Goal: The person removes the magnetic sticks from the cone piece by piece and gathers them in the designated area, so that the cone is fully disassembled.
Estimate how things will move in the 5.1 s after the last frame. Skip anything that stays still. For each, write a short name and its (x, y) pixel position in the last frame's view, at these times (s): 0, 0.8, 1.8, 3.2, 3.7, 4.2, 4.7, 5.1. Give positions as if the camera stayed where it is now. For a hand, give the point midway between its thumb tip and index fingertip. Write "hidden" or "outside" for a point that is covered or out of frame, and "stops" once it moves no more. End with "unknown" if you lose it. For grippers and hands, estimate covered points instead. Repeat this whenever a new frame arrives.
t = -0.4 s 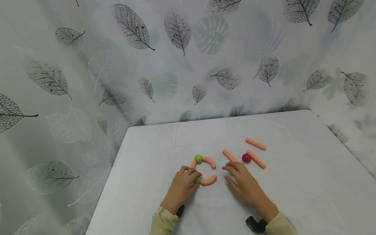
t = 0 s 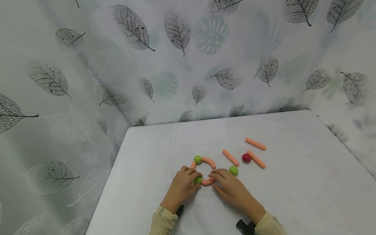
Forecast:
curved orange magnetic stick: (209, 161) (206, 162) (196, 159) (196, 160) (194, 159) (192, 160) (192, 159) (197, 153)
curved orange magnetic stick: (193, 166) (191, 167) (183, 168) (185, 176) stops
green magnetic ball: (198, 159) (195, 162) (185, 162) (185, 162) (185, 162) (185, 162) (185, 162) (181, 162)
left hand: (203, 182) (203, 182) (199, 181) (186, 162) (186, 163) (187, 163) (186, 164) (183, 163)
right hand: (213, 182) (209, 185) (213, 180) (203, 164) (195, 160) (190, 161) (191, 160) (196, 153)

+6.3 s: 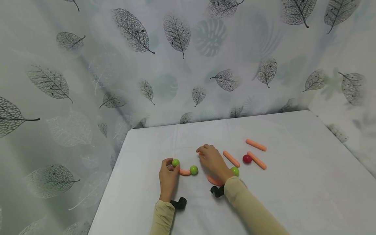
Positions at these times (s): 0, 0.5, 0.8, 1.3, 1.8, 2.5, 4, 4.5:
green magnetic ball: (194, 170) (194, 169) (194, 169) (194, 169) hidden hidden (199, 160) (199, 160)
right hand: (199, 155) (192, 167) (191, 170) (190, 172) (191, 169) (194, 163) (191, 174) (191, 174)

